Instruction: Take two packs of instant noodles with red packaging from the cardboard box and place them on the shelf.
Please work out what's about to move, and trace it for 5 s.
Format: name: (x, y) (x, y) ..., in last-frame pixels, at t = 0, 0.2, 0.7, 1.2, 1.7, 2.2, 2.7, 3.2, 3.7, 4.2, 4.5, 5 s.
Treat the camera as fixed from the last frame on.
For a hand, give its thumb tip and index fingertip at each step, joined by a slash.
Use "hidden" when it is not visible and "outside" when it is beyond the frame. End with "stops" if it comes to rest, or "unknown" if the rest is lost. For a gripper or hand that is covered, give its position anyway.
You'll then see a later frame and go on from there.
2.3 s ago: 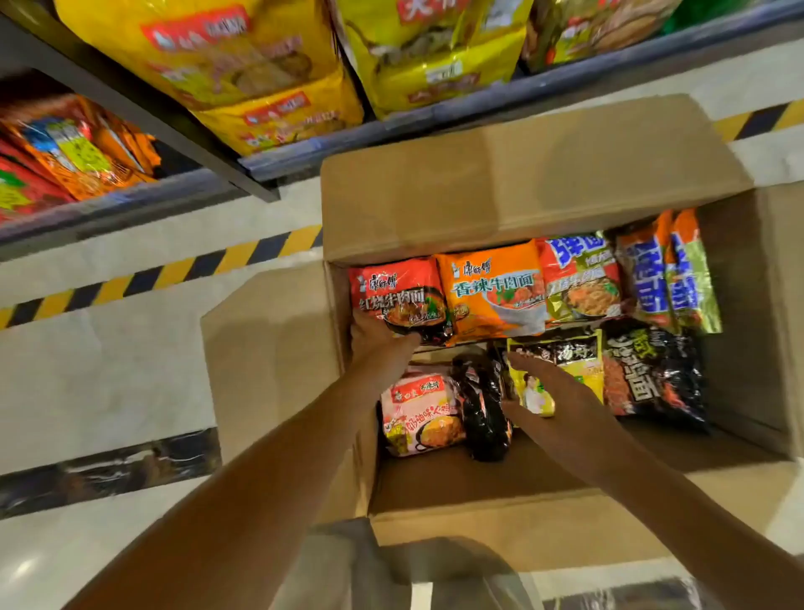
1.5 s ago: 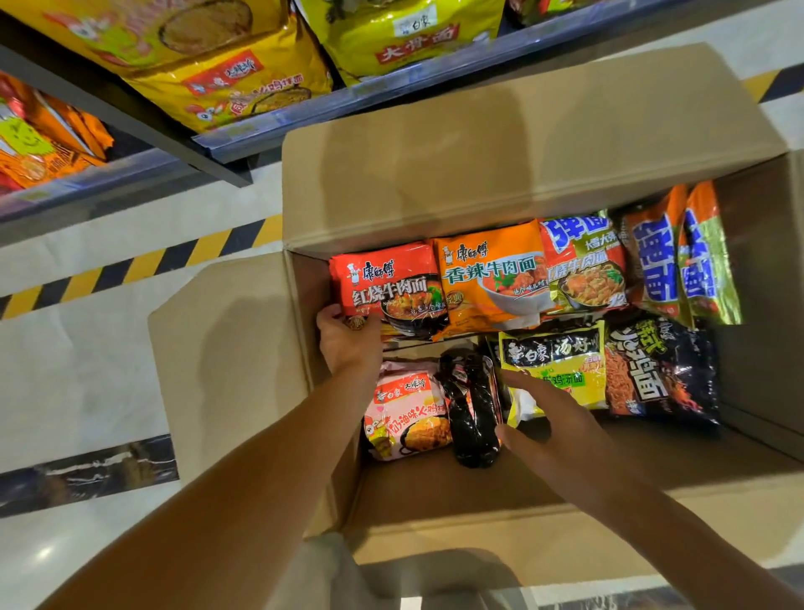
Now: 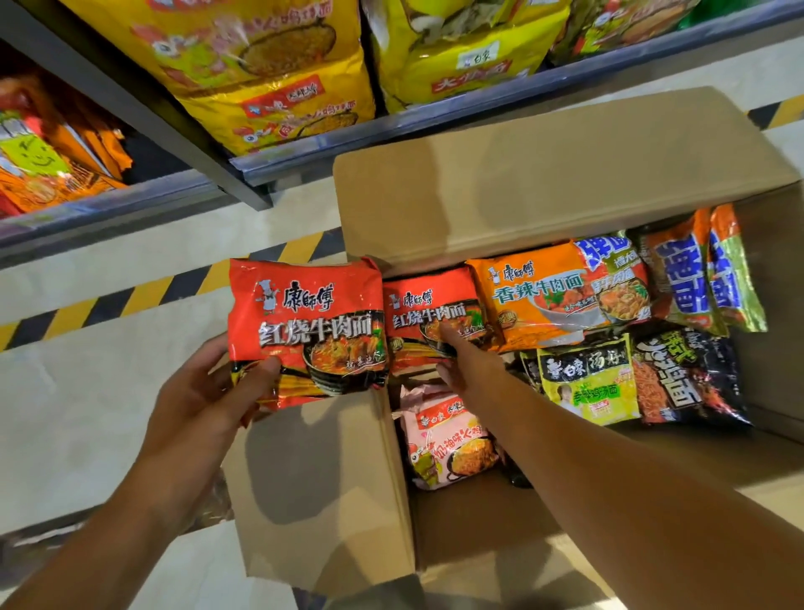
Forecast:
red instant noodle pack: (433, 314) (439, 337) (662, 312) hidden hidden hidden hidden hidden hidden hidden hidden hidden
right hand: (436, 326)/(451, 352) (437, 355)/(452, 363) (653, 376)/(674, 336) unknown

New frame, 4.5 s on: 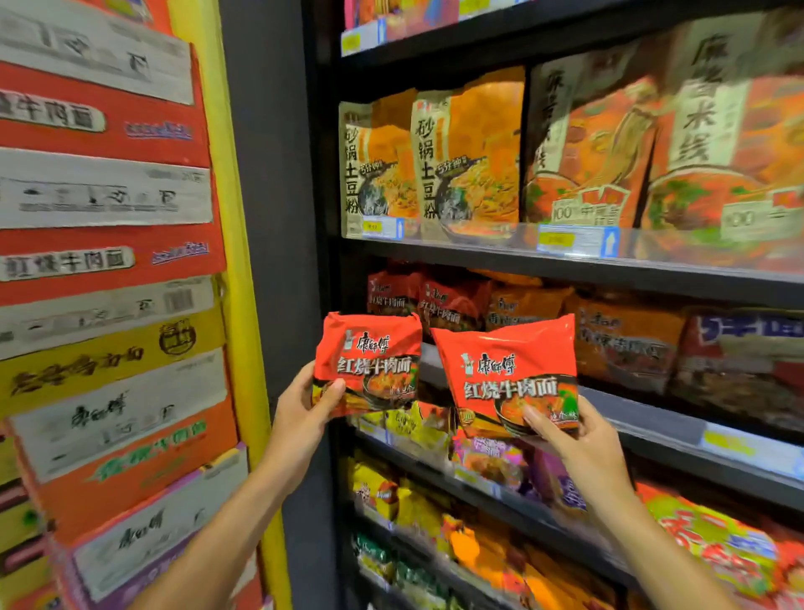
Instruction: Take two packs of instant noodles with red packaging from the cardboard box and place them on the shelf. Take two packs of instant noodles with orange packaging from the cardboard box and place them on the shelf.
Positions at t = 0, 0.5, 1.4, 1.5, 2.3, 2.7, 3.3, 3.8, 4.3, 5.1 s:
red instant noodle pack: (369, 362) (373, 301) (389, 289) (392, 288) (374, 296) (374, 296) (374, 296) (374, 296) hidden hidden
red instant noodle pack: (509, 380) (480, 340) (482, 331) (482, 331) (472, 301) (449, 304) (434, 309) (434, 309) hidden hidden
left hand: (344, 380)/(342, 358) (352, 310)/(353, 295) (362, 293)/(362, 286) (363, 289)/(358, 285) (406, 336)/(406, 322) (408, 327)/(401, 316) (407, 329)/(408, 316) (487, 405)/(501, 374) outside unknown
right hand: (526, 414)/(534, 397) (490, 365)/(501, 351) (491, 359)/(500, 345) (491, 358)/(501, 345) (475, 321)/(485, 323) (452, 317)/(468, 334) (427, 319)/(464, 349) (528, 419)/(555, 383) outside unknown

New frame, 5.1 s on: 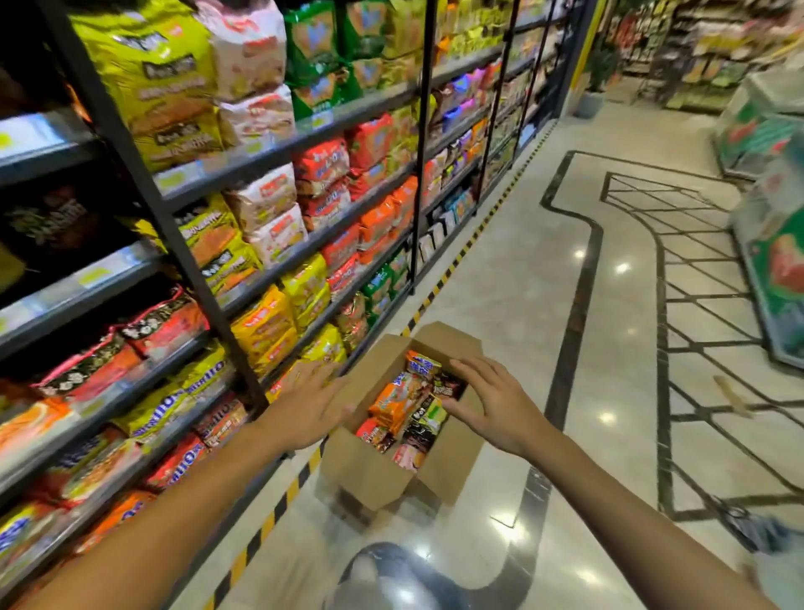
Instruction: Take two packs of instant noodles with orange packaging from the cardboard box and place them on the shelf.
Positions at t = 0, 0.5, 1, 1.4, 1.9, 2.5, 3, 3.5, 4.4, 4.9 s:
red instant noodle pack: (374, 435) (374, 435) (374, 435) (374, 435) (374, 435) (368, 438) (368, 440) (379, 403) (389, 397) (391, 394)
red instant noodle pack: hidden hidden hidden hidden hidden hidden hidden (363, 421) (375, 435) (374, 423)
left hand: (354, 402)/(352, 374) (390, 346)/(377, 343) (386, 341)/(366, 343) (386, 358)/(375, 368) (373, 413)/(362, 411) (368, 445)/(359, 438) (371, 447)/(360, 435) (376, 426)/(367, 423) (379, 437)/(370, 441) (378, 423)/(374, 425)
right hand: (445, 400)/(452, 361) (443, 339)/(442, 320) (417, 320)/(406, 307) (408, 323)/(397, 316) (390, 402)/(384, 396) (377, 437)/(378, 432) (373, 440)/(380, 436) (384, 404)/(388, 400) (396, 395)/(399, 395) (399, 394)/(402, 392)

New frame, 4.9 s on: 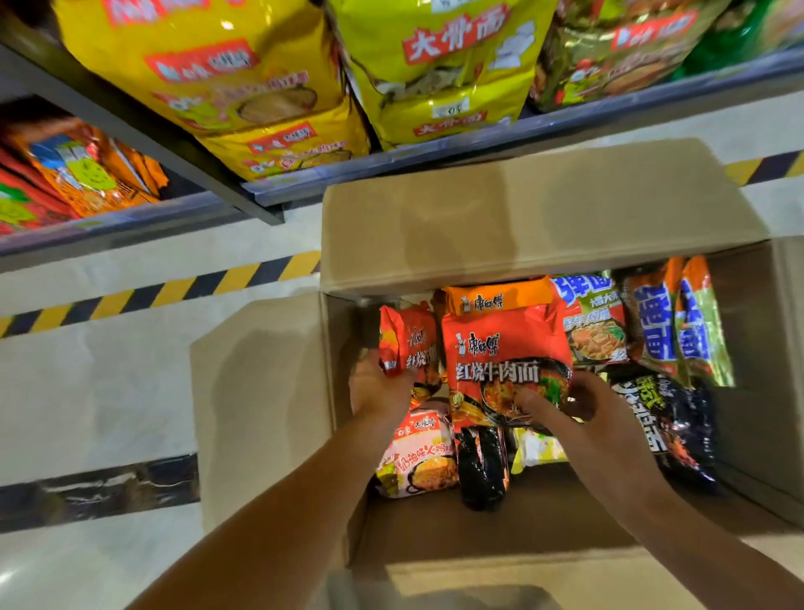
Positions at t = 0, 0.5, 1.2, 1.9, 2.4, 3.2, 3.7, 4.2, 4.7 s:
red instant noodle pack: (410, 351) outside hidden hidden hidden hidden hidden hidden hidden
left hand: (415, 365)/(404, 354) outside unknown

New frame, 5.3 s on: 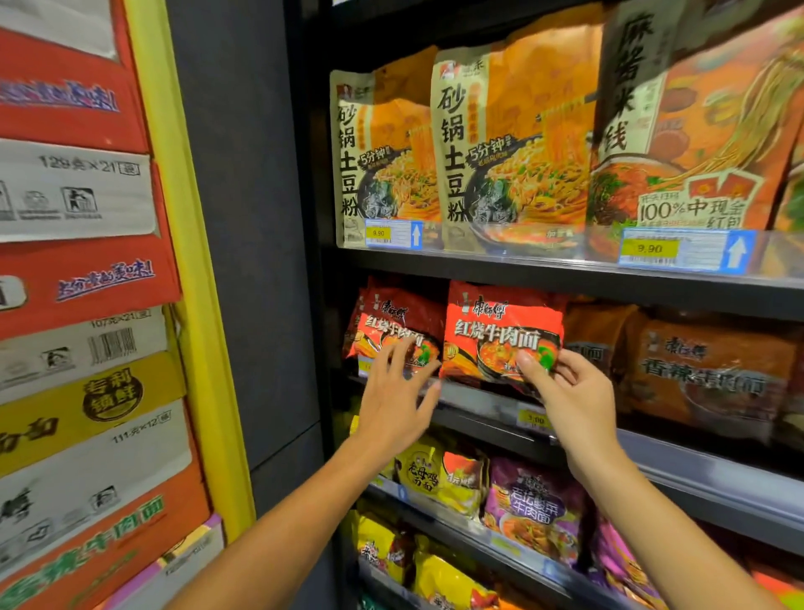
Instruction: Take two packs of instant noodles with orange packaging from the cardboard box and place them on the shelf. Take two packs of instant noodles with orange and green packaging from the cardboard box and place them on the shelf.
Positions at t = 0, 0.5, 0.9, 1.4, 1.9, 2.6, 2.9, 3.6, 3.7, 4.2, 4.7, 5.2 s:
red instant noodle pack: (502, 335) (451, 341) (451, 344) (451, 344) (451, 344) hidden hidden hidden hidden hidden hidden hidden
left hand: (438, 381)/(434, 359) (426, 382)/(418, 341) (445, 393)/(445, 354) (444, 390)/(444, 353) (494, 526)/(501, 469) outside unknown
right hand: (521, 358)/(529, 350) (454, 355)/(494, 365) (468, 382)/(517, 383) (532, 429)/(552, 384) (608, 592)/(625, 529) unknown

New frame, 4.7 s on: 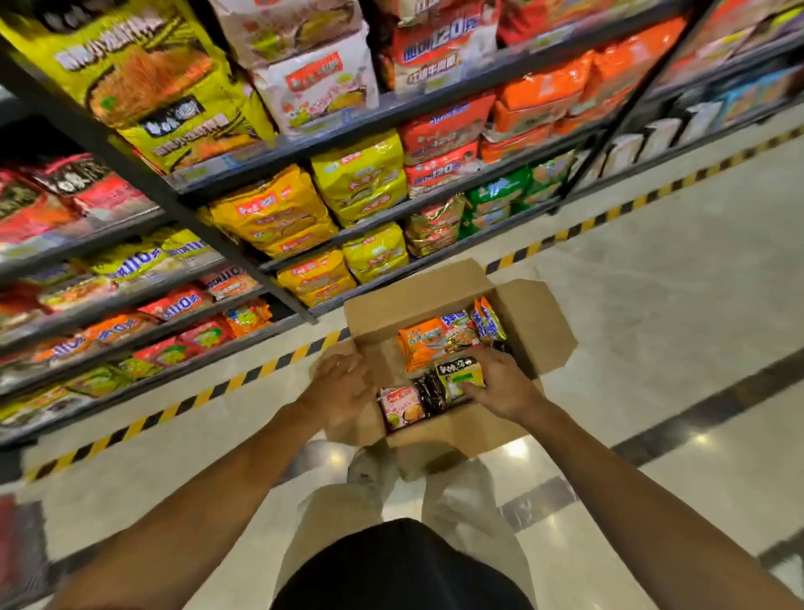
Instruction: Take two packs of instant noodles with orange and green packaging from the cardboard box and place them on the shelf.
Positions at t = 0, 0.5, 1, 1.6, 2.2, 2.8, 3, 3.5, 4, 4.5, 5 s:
orange instant noodle pack: (425, 342) (425, 342) (425, 342) (424, 340) (455, 346) (457, 339) (451, 326) (399, 262) (306, 225) (146, 250) outside
orange instant noodle pack: hidden hidden hidden hidden (421, 345) (418, 347) (400, 340) (319, 278) (175, 264) outside outside
left hand: (379, 384)/(369, 360) (390, 351)/(384, 344) (389, 363)/(387, 350) (391, 384)/(391, 372) (417, 348)/(400, 349) (415, 351)/(408, 353) (398, 345)/(392, 346) (311, 291)/(311, 289) (160, 285)/(154, 270) outside outside
right hand: (459, 386)/(466, 355) (454, 348)/(457, 328) (434, 351)/(444, 331) (426, 344)/(435, 346) (461, 352)/(461, 348) (464, 345)/(464, 341) (457, 332)/(458, 329) (406, 266)/(411, 265) (333, 244)/(329, 229) (198, 273)/(188, 236) outside

